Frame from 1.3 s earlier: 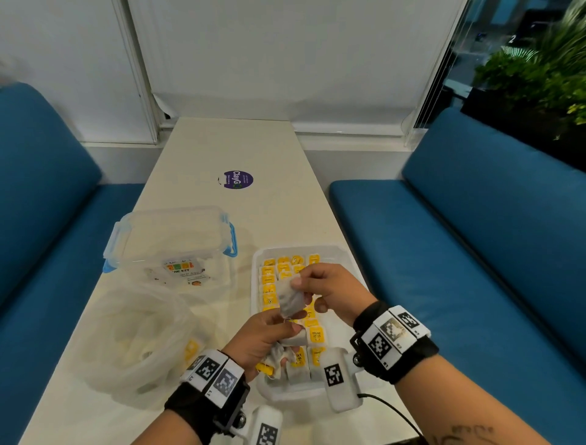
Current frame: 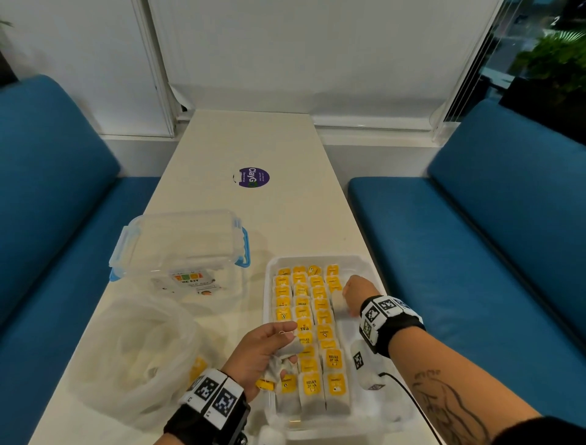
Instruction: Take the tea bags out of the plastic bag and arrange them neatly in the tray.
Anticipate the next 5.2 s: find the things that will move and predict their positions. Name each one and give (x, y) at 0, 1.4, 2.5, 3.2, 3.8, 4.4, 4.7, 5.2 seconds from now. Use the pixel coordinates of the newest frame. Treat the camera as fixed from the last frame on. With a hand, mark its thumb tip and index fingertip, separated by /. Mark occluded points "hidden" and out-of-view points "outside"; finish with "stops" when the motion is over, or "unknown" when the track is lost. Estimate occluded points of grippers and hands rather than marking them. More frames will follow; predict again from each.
bunch of yellow-tagged tea bags: (282, 360) (297, 358) (277, 361) (284, 347) (294, 380) (301, 399) (293, 402) (296, 378)
yellow-tagged tea bag: hidden (316, 319) (339, 301) stops
yellow-tagged tea bag: hidden hidden hidden hidden hidden hidden (310, 373) (300, 351)
left hand: (293, 335)/(300, 327) (329, 325)/(328, 340) (292, 320)/(300, 322) (288, 299)/(307, 313) (310, 326)/(321, 340) (305, 333)/(316, 349) (308, 335)/(318, 349) (295, 320)/(307, 326)
right hand: (348, 294)/(348, 291) (320, 319)/(296, 300) (347, 296)/(351, 295) (342, 281)/(341, 274) (305, 362)/(316, 347) (300, 363)/(309, 354) (312, 350)/(320, 357) (300, 356)/(313, 357)

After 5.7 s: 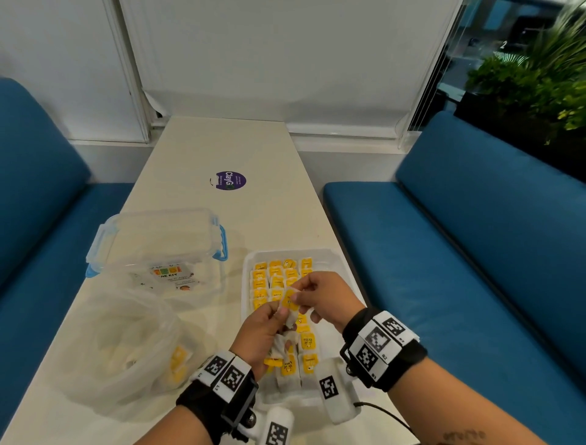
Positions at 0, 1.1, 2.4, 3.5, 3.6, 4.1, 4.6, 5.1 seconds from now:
bunch of yellow-tagged tea bags: (277, 349) (252, 335) (266, 331) hidden hidden hidden hidden hidden
yellow-tagged tea bag: (290, 302) (314, 301) hidden hidden hidden hidden (313, 295) (313, 295)
yellow-tagged tea bag: hidden hidden (284, 320) (290, 296) (297, 286) (318, 303) (315, 307) (314, 307)
left hand: (286, 305)/(294, 312) (258, 296)/(266, 292) (274, 303)/(290, 305) (273, 299)/(279, 303) (265, 292)/(276, 299) (264, 291)/(271, 301) (263, 311)/(270, 302) (272, 304)/(286, 300)
right hand: (290, 298)/(295, 295) (321, 292)/(319, 291) (289, 301)/(291, 303) (290, 291)/(300, 293) (299, 280)/(307, 284) (322, 296)/(323, 300) (322, 308)/(323, 304) (303, 302)/(296, 291)

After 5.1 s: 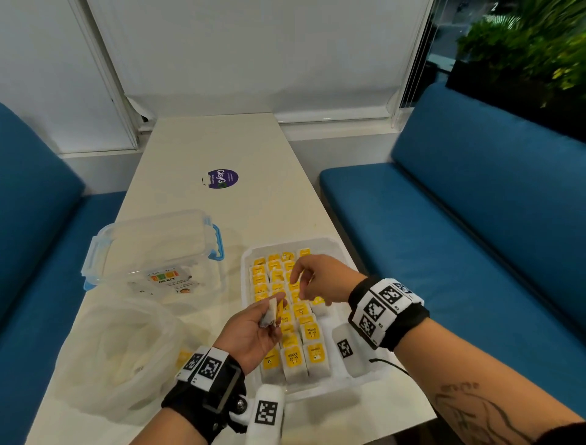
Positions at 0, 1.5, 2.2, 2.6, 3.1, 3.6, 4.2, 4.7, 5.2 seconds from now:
translucent plastic bag: (121, 358) (121, 358) (121, 358) (121, 358) (86, 376) (67, 372) (123, 358) stops
yellow-tagged tea bag: (269, 313) (330, 308) (320, 309) stops
bunch of yellow-tagged tea bags: hidden hidden hidden hidden hidden hidden (128, 331) (171, 295) (276, 300)
left hand: (271, 299)/(285, 293) (267, 353)/(258, 307) (272, 356)/(260, 309) (139, 301)/(143, 283) (67, 387)/(91, 342) (45, 377)/(78, 345) (95, 364)/(106, 333) (144, 260)/(194, 255) (279, 286)/(284, 264)
right hand: (302, 293)/(294, 283) (331, 298)/(329, 298) (324, 296)/(324, 283) (219, 255)/(222, 246) (127, 364)/(125, 345) (133, 381)/(142, 359) (130, 344)/(119, 332) (167, 299)/(159, 282) (291, 261)/(294, 256)

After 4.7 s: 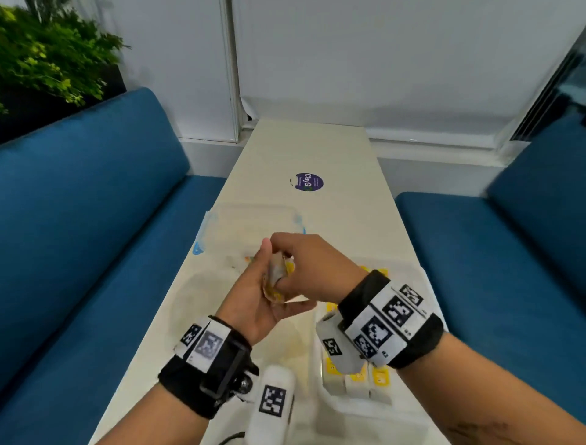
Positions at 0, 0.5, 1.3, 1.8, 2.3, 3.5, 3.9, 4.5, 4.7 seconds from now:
bunch of yellow-tagged tea bags: (277, 277) (360, 310) (368, 313) (361, 321) (349, 333) (349, 337) (342, 337) (342, 334) (349, 330)
yellow-tagged tea bag: hidden hidden hidden hidden (394, 315) (425, 329) (409, 355) (399, 342) (399, 342)
left hand: (266, 241)/(300, 247) (365, 297)/(375, 277) (386, 307)/(393, 286) (368, 309)/(375, 302) (358, 302)/(370, 313) (363, 314)/(370, 317) (358, 313)/(365, 314) (351, 312)/(363, 313) (355, 311)/(370, 312)
right hand: (274, 279)/(271, 263) (384, 276)/(389, 272) (394, 312)/(379, 297) (386, 302)/(391, 304) (391, 302)/(393, 305) (421, 313)/(419, 319) (412, 352)/(410, 334) (401, 316)/(403, 307) (387, 309)/(386, 296)

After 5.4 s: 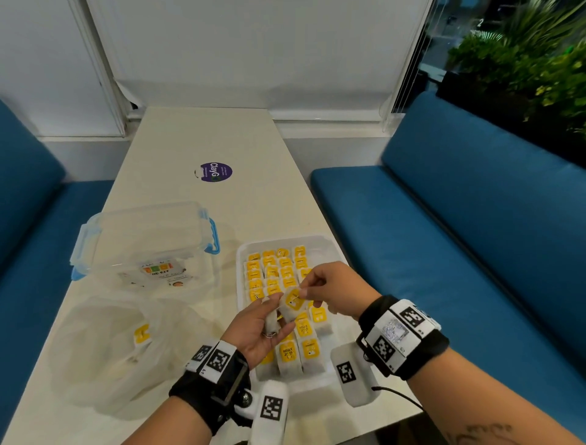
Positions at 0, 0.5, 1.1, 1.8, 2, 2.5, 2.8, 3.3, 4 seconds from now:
yellow-tagged tea bag: (292, 302) (312, 280) (334, 340) (323, 324) stops
left hand: (282, 295)/(289, 291) (292, 307)/(292, 299) (275, 297)/(284, 296) (267, 300)/(281, 294) (269, 306)/(282, 292) (276, 291)/(287, 292) (278, 293)/(284, 289) (287, 298)/(290, 304) (273, 280)/(289, 295)
right hand: (297, 289)/(301, 291) (323, 274)/(311, 266) (339, 331)/(335, 330) (322, 303)/(321, 299) (314, 270)/(316, 265) (296, 303)/(290, 298) (278, 308)/(282, 292) (293, 311)/(288, 297) (301, 279)/(303, 284)

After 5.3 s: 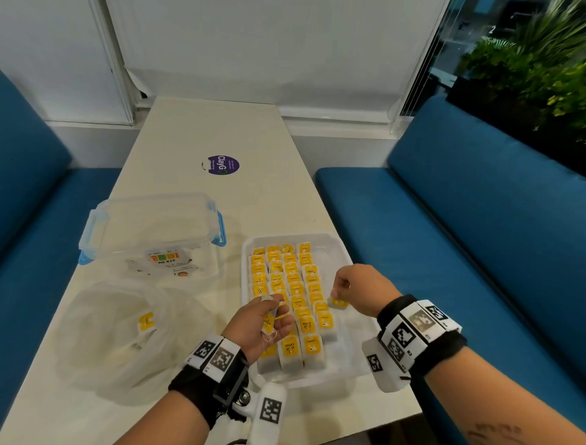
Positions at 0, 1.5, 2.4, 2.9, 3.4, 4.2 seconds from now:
yellow-tagged tea bag: (339, 302) hidden (333, 332) hidden hidden hidden
yellow-tagged tea bag: (269, 321) (287, 303) (330, 289) (338, 344) (332, 340) hidden
left hand: (280, 299)/(286, 296) (280, 285)/(293, 276) (255, 307)/(268, 287) (248, 325)/(261, 292) (252, 323)/(262, 291) (86, 316)/(87, 295)
right hand: (333, 286)/(337, 293) (282, 314)/(294, 301) (328, 274)/(325, 279) (333, 328)/(332, 332) (334, 329)/(331, 325) (149, 295)/(138, 290)

